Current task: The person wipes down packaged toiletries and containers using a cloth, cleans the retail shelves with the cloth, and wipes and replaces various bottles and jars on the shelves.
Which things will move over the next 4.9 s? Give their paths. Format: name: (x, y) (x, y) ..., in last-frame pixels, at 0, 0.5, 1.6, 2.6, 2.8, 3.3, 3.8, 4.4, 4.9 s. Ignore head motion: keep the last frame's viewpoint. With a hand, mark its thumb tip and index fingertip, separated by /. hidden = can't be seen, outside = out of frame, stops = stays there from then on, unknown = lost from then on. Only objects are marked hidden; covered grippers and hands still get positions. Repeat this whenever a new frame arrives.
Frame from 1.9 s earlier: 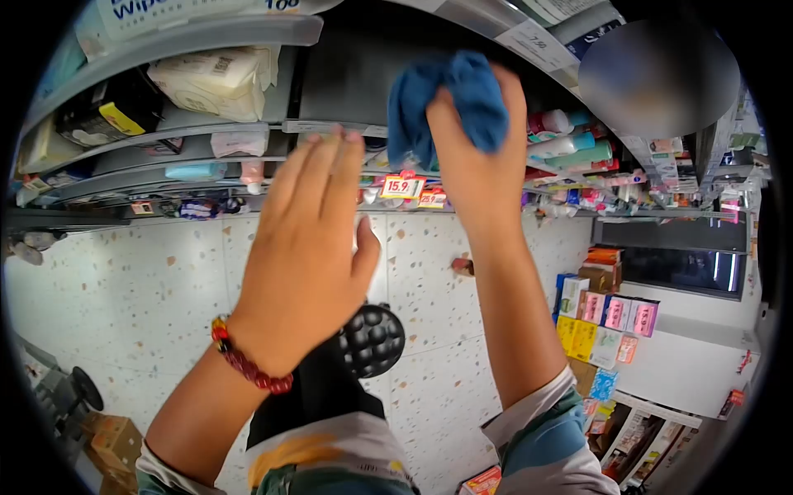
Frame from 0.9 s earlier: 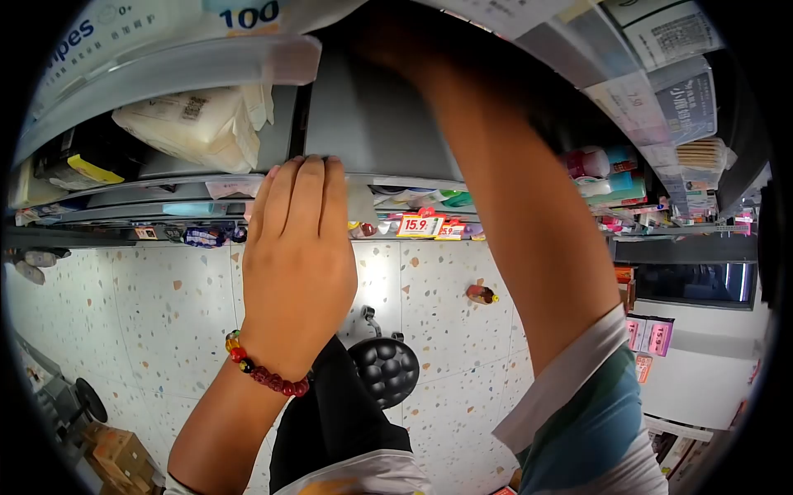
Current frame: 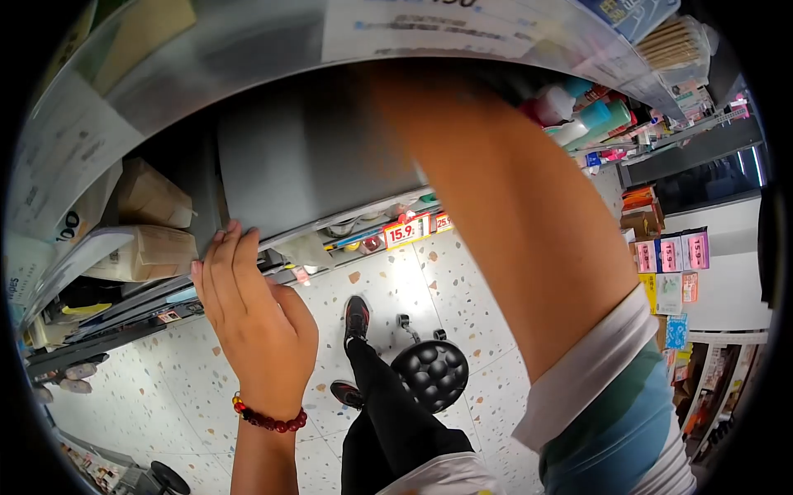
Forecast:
blue cloth: hidden hidden (292, 196) hidden hidden hidden (359, 178) (351, 175) (353, 181)
left hand: (263, 280)/(252, 232) (266, 281)/(258, 231) (267, 284)/(249, 227) (266, 281)/(248, 231) (266, 279)/(249, 229) (276, 289)/(256, 227) (295, 291)/(257, 240) (300, 263)/(280, 221) (295, 266)/(285, 223)
right hand: (242, 111)/(242, 82) (245, 109)/(248, 78) (307, 227)/(287, 170) (279, 117)/(284, 82) (271, 112)/(278, 77) (273, 149)/(281, 111) (391, 192)/(375, 139) (373, 205)/(358, 136) (358, 194)/(348, 136)

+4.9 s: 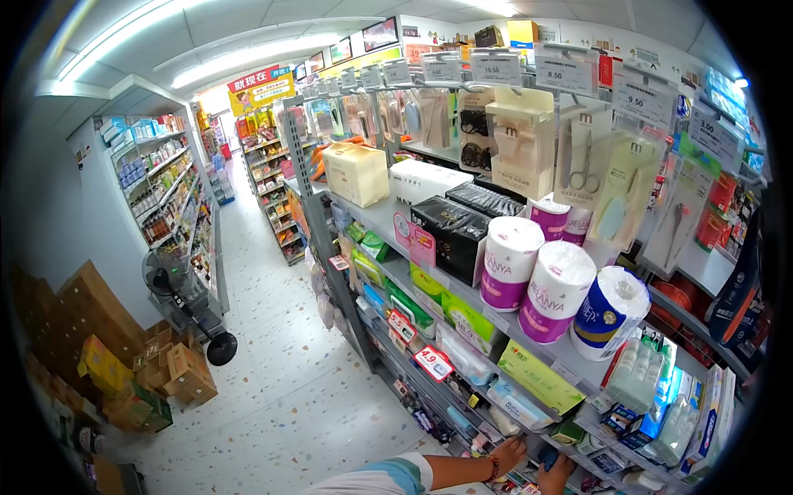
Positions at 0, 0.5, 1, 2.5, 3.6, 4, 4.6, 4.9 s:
blue cloth: (548, 458) (525, 461) (568, 456) hidden hidden hidden (549, 463) (424, 473)
left hand: (512, 461)/(525, 449) (501, 469)/(509, 460) (517, 460)/(543, 449) (519, 456)/(541, 446) (522, 457)/(545, 450) (510, 467)/(532, 458) (389, 464)/(403, 464) (423, 450)/(424, 465)
right hand: (543, 463)/(563, 444) (519, 457)/(533, 452) (551, 456)/(568, 452) (608, 401)/(617, 401) (572, 436)/(576, 434) (554, 416)/(564, 411) (543, 468)/(560, 467) (430, 478)/(440, 472)

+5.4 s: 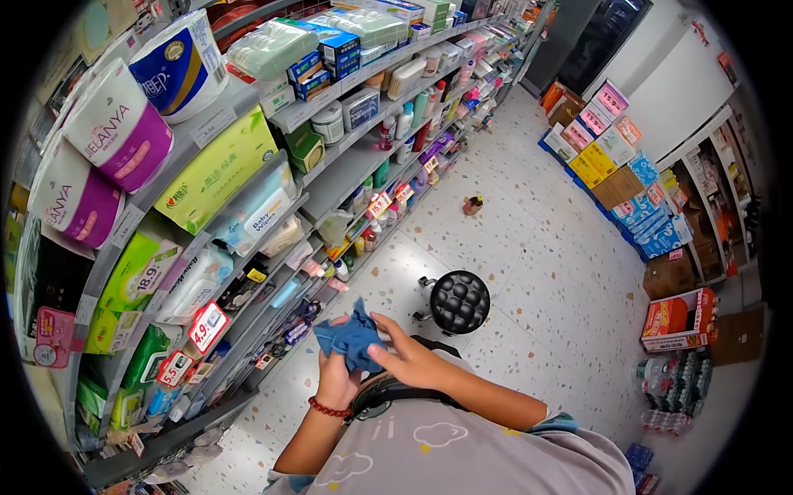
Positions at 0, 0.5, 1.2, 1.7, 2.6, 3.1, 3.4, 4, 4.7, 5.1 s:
blue cloth: (352, 339) (461, 333) (540, 329) (538, 333) (535, 339) (529, 333) (533, 319) (564, 298) (550, 271) (532, 258)
left hand: (344, 333)/(349, 320) (471, 347)/(455, 312) (557, 330)/(531, 315) (529, 334)/(525, 312) (518, 327)/(526, 323) (515, 327)/(519, 316) (532, 319)/(512, 304) (562, 304)/(548, 281) (418, 189)/(409, 186) (391, 147)/(366, 138)
right hand: (370, 352)/(374, 312) (468, 307)/(445, 321) (537, 307)/(526, 312) (554, 342)/(529, 303) (549, 358)/(524, 312) (543, 334)/(526, 315) (542, 301)/(516, 316) (562, 277)/(555, 292) (552, 253)/(540, 265) (538, 243)/(522, 250)

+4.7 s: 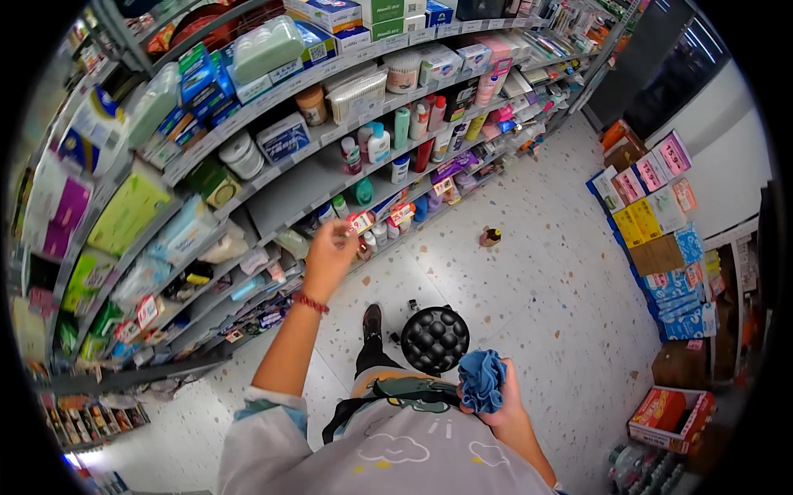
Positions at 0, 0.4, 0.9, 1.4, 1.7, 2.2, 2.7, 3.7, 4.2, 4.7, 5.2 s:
blue cloth: (482, 380) (459, 361) (461, 358) (406, 315) (323, 295) (265, 332) (276, 303) (303, 216) (302, 221) (301, 222) (277, 283)
clear green travel bottle pack: (266, 49) (266, 49) (266, 49) (266, 49) (266, 49) (268, 51) (311, 258) (315, 175) (314, 178) (315, 180) (304, 177)
left hand: (354, 235)/(348, 228) (357, 171)/(336, 155) (357, 169)/(348, 161) (380, 261)/(408, 267) (312, 295)/(332, 265) (266, 320)/(269, 318) (297, 289)/(302, 266) (316, 186)/(305, 176) (315, 189)/(304, 177) (317, 193)/(304, 180) (284, 258)/(267, 234)
right hand: (498, 358)/(472, 368) (480, 342)/(452, 346) (482, 341)/(453, 344) (407, 310)/(419, 292) (292, 217)/(319, 150) (259, 50)/(311, 54) (311, 281)/(324, 249) (400, 355)/(408, 354) (401, 351)/(406, 350) (390, 330)/(399, 327) (174, 90)/(202, 56)

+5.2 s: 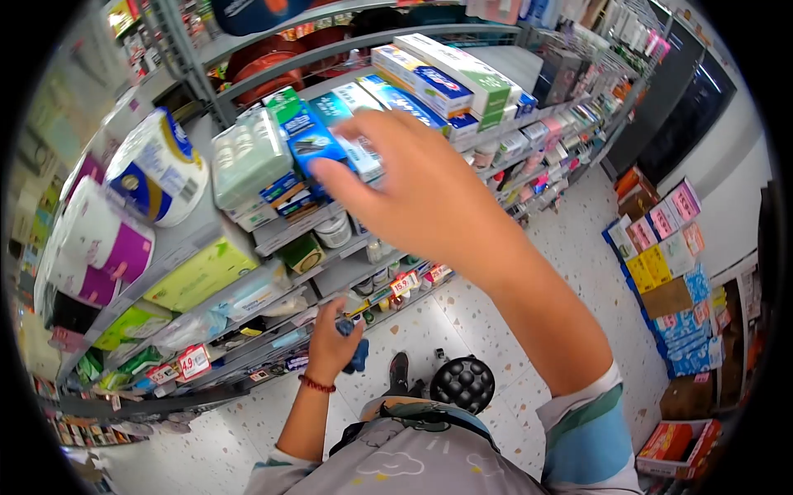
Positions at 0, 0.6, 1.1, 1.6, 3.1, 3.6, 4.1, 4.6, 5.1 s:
blue cloth: (353, 348) (339, 410) (361, 419) (342, 344) (350, 291) (354, 290) (354, 292) (388, 388) (383, 433)
clear green travel bottle pack: (250, 157) (247, 155) (409, 381) (336, 297) (377, 247) (376, 244) (379, 243) (387, 244) (387, 244)
left hand: (361, 324)/(343, 300) (346, 387)/(339, 371) (387, 398)/(392, 367) (340, 309)/(327, 303) (378, 271)/(364, 237) (380, 263)/(370, 239) (378, 263)/(362, 235) (358, 361)/(357, 351) (372, 441)/(365, 429)
right hand: (326, 172)/(349, 132) (270, 184)/(249, 98) (443, 405)/(396, 363) (415, 404)/(412, 357) (393, 258)/(376, 235) (388, 261)/(371, 228) (387, 260)/(371, 232) (401, 355)/(383, 376) (349, 352)/(362, 358)

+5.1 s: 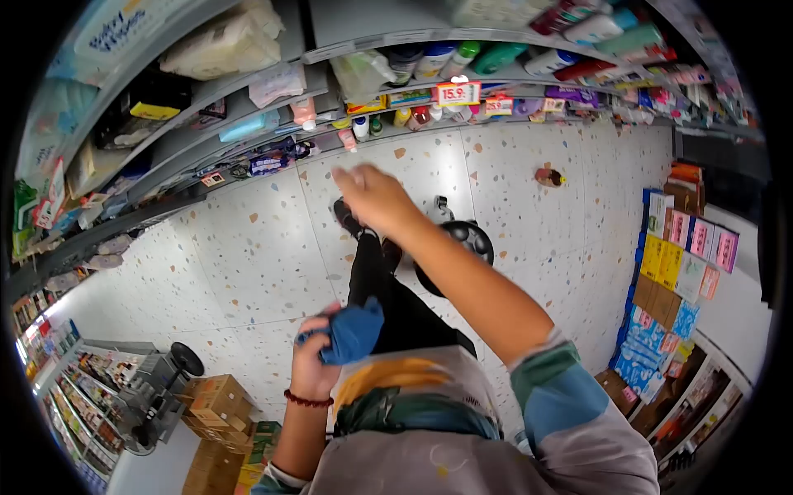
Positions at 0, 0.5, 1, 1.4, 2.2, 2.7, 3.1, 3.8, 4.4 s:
blue cloth: (351, 333) (364, 346) (375, 330) (374, 291) (351, 316) (333, 410) (287, 374) (199, 279) (295, 131)
small pink bottle with white cap: (304, 113) (314, 125) (377, 296) (368, 267) (339, 287) (337, 391) (287, 317) (192, 196) (335, 31)
small pink bottle with white cap: (348, 140) (348, 140) (348, 140) (348, 140) (349, 220) (337, 349) (297, 228) (400, 1) hidden
left hand: (331, 342)/(324, 319) (358, 323)/(369, 340) (390, 312)/(394, 296) (376, 270)/(381, 265) (350, 293)/(352, 281) (352, 399)/(350, 357) (292, 312)/(290, 274) (222, 220)/(225, 186) (355, 59)/(339, 40)
right hand: (336, 172)/(353, 186) (320, 122)/(321, 128) (371, 300)/(371, 293) (355, 164)/(369, 164) (359, 223)/(367, 220) (351, 341)/(349, 309) (263, 249)/(275, 233) (384, 0)/outside (340, 88)/(383, 29)

